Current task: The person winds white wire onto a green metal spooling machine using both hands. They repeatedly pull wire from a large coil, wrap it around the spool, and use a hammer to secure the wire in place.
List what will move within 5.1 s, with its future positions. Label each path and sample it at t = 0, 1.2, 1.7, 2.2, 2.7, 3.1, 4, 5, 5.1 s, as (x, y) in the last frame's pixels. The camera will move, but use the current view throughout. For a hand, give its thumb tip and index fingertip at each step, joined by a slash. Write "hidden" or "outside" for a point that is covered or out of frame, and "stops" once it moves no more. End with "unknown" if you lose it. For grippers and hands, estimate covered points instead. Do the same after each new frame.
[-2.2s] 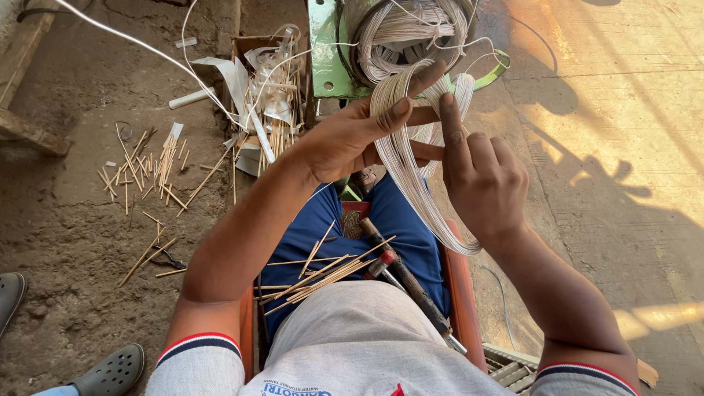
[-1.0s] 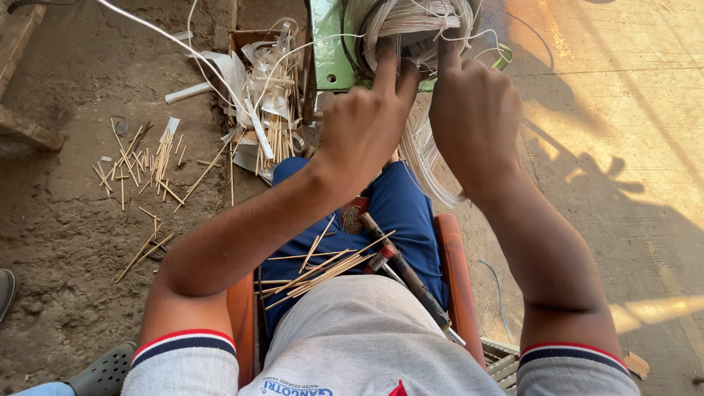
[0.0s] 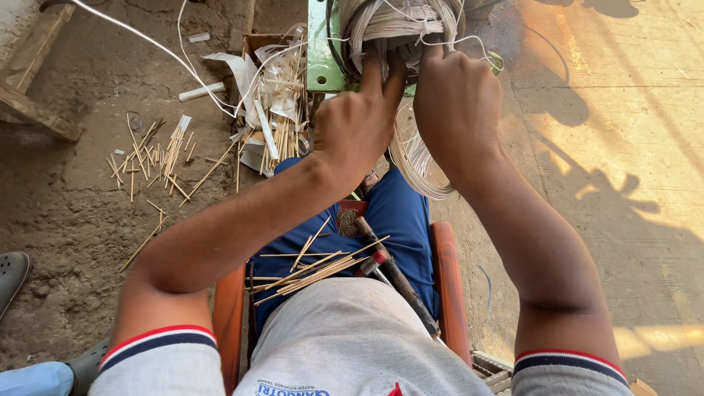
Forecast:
large white wire coil: (408, 137) (407, 123) (406, 114) (410, 101) (420, 100) (410, 106) (399, 96) (386, 71) (386, 67)
left hand: (376, 100)/(399, 52) (386, 87)/(396, 71) (386, 81)/(397, 62) (380, 78)/(382, 70) (362, 99)/(379, 58) (365, 100)/(363, 87) (367, 106)/(378, 87) (366, 83)/(366, 69) (369, 80)/(367, 69)
right hand: (442, 76)/(445, 58) (448, 75)/(448, 48) (451, 90)/(441, 55) (442, 69)/(447, 57) (455, 119)/(447, 103) (414, 114)/(419, 90) (437, 115)/(434, 101) (423, 85)/(407, 63) (423, 79)/(408, 61)

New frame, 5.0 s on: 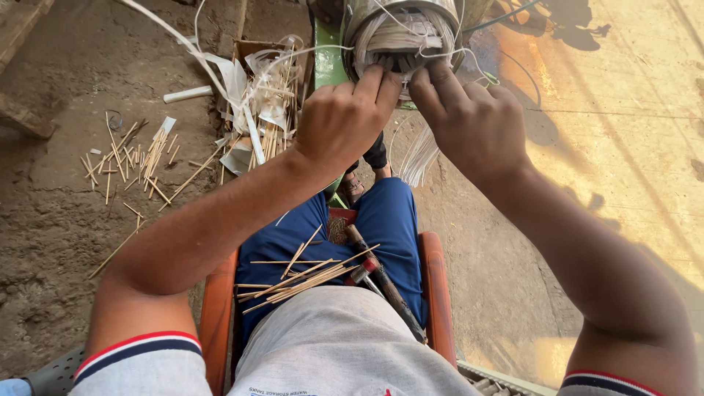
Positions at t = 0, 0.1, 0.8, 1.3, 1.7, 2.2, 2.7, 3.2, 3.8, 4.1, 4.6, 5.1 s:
large white wire coil: (405, 77) (403, 74) (411, 76) (419, 70) stops
flat bamboo stick: (117, 250) (117, 250) (117, 250) (117, 250) (117, 250) (117, 250) (117, 250) (117, 250) (117, 250) (123, 252) (134, 257) (145, 262)
left hand: (380, 88)/(382, 75) (381, 86)/(380, 75) (395, 111)/(386, 73) (384, 111)/(414, 66) (376, 146)/(393, 117) (393, 126)/(388, 104) (157, 201)/(152, 198) (161, 284)/(159, 283) unknown
right hand: (435, 94)/(422, 72) (434, 89)/(422, 71) (426, 86)/(431, 75) (447, 104)/(430, 71) (459, 143)/(471, 129) (462, 138)/(474, 126) (420, 210)/(426, 201) (445, 203)/(455, 202) (458, 209)/(466, 209) (461, 211)/(469, 212) (471, 216)/(479, 219) (459, 203)/(469, 205)

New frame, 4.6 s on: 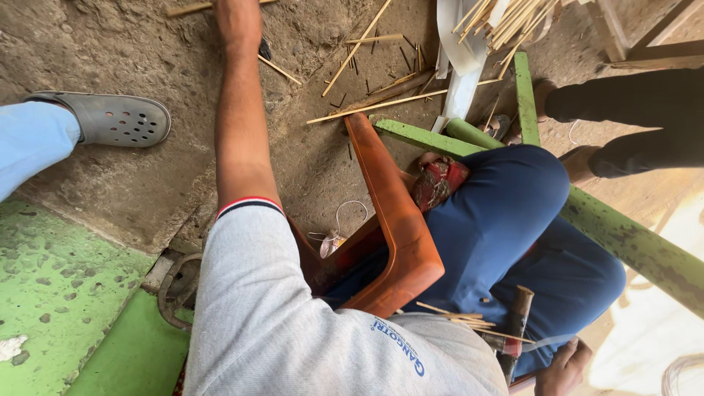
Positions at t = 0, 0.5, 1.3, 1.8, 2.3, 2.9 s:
flat bamboo stick: (226, 36) (233, 59) (525, 369) outside outside outside
right hand: (576, 336)/(574, 336) (580, 315)/(580, 317) (502, 355)/(530, 347) outside outside outside

